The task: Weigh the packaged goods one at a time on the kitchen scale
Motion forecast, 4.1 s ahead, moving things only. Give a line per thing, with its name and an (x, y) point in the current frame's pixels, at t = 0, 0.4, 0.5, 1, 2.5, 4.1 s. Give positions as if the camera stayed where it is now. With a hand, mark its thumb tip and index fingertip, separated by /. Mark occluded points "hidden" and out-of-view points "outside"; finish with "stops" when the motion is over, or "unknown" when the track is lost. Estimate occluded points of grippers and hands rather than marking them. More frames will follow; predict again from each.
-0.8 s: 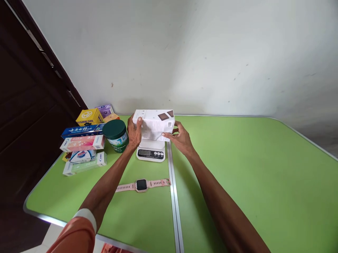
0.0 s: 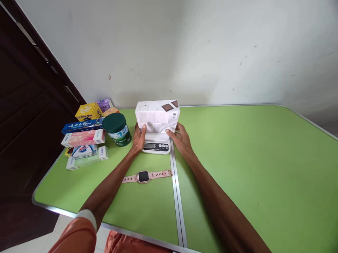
large white carton with brown squares: (157, 117) (161, 116) (161, 117) (160, 116) (246, 139) (248, 104)
left hand: (144, 125)/(144, 120) (146, 124)/(145, 119) (144, 123)/(143, 118) (139, 122)/(136, 116) (234, 147)/(221, 122) (246, 127)/(222, 111)
right hand: (166, 129)/(170, 120) (168, 128)/(173, 121) (168, 127)/(172, 120) (175, 125)/(174, 120) (249, 153)/(260, 148) (225, 135)/(229, 129)

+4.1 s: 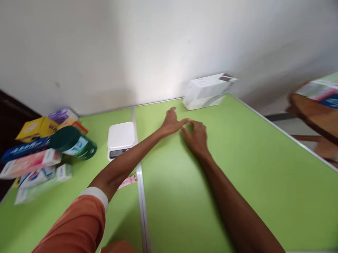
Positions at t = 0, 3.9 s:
left hand: (194, 119)/(177, 106) (65, 197)/(71, 154)
right hand: (182, 127)/(185, 121) (150, 146)/(157, 124)

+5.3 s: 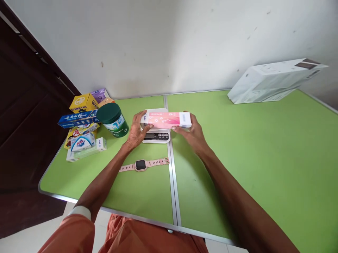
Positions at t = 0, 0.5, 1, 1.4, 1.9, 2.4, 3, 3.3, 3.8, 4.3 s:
pink toothpaste box: (166, 119) (159, 121) (159, 122) (159, 122) (159, 122) (159, 122) (158, 122) (158, 122) (178, 124) (274, 159)
left hand: (154, 125)/(148, 112) (147, 126)/(139, 113) (140, 124)/(135, 114) (141, 124)/(138, 117) (141, 124)/(138, 117) (141, 124)/(138, 117) (143, 125)/(141, 118) (143, 125)/(142, 118) (159, 127)/(152, 112) (231, 154)/(222, 137)
right hand: (172, 127)/(181, 113) (164, 127)/(171, 114) (182, 120)/(179, 116) (184, 120)/(174, 120) (182, 120)/(174, 121) (181, 120)/(173, 122) (178, 121)/(172, 121) (177, 121)/(173, 121) (201, 117)/(194, 119) (322, 157)/(294, 163)

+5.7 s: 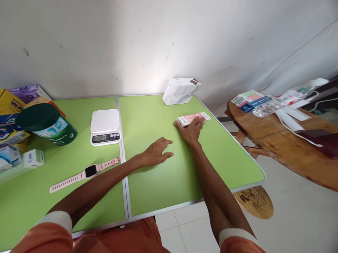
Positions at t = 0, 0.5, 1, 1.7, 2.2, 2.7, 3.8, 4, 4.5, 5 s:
pink toothpaste box: (193, 119) (175, 114) stops
white and blue soap box: (8, 157) (8, 157) (8, 157) (15, 158) (21, 169) (41, 165) (115, 119) (114, 120) (114, 122) (112, 123)
left hand: (172, 154)/(173, 145) (139, 167)/(141, 157) (30, 157)/(13, 149) (38, 157)/outside (43, 169)/(8, 157) (55, 168)/(29, 155) (115, 120)/(109, 111) (113, 122)/(109, 113) (113, 125)/(107, 117) (108, 126)/(102, 120)

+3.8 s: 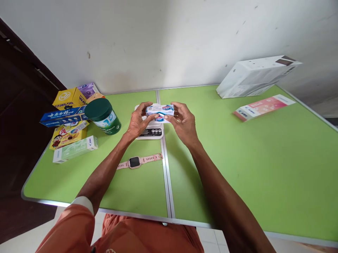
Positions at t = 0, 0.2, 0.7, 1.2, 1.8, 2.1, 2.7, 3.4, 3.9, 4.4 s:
white and blue soap box: (160, 113) (158, 115) (158, 117) (155, 117) (151, 118) stops
left hand: (159, 114)/(152, 105) (156, 116)/(151, 107) (155, 120)/(149, 111) (151, 120)/(144, 114) (147, 120)/(140, 113) (147, 121)/(141, 113) (147, 120)/(141, 113) (147, 120)/(140, 113) (147, 121)/(140, 113) (143, 128)/(138, 115)
right hand: (161, 115)/(167, 105) (160, 116)/(165, 107) (158, 120)/(162, 115) (158, 121)/(159, 115) (157, 122)/(157, 117) (157, 122)/(157, 117) (156, 122)/(158, 118) (157, 122)/(158, 118) (157, 123)/(158, 117) (157, 125)/(160, 116)

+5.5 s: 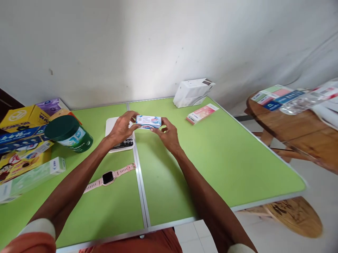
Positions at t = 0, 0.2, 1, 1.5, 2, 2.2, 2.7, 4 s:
white and blue soap box: (148, 122) (178, 119) (185, 102) (171, 113) stops
dark green lidded tub: (69, 134) (69, 134) (69, 134) (69, 134) (69, 134) (69, 134) (74, 136) (114, 118)
left hand: (139, 125)/(139, 119) (166, 121)/(167, 116) (181, 114)/(177, 104) (127, 146)/(125, 134) (64, 165)/(54, 158) (68, 173)/(60, 162) (83, 145)/(69, 137) (121, 132)/(101, 117)
right hand: (149, 127)/(153, 122) (179, 126)/(184, 117) unknown

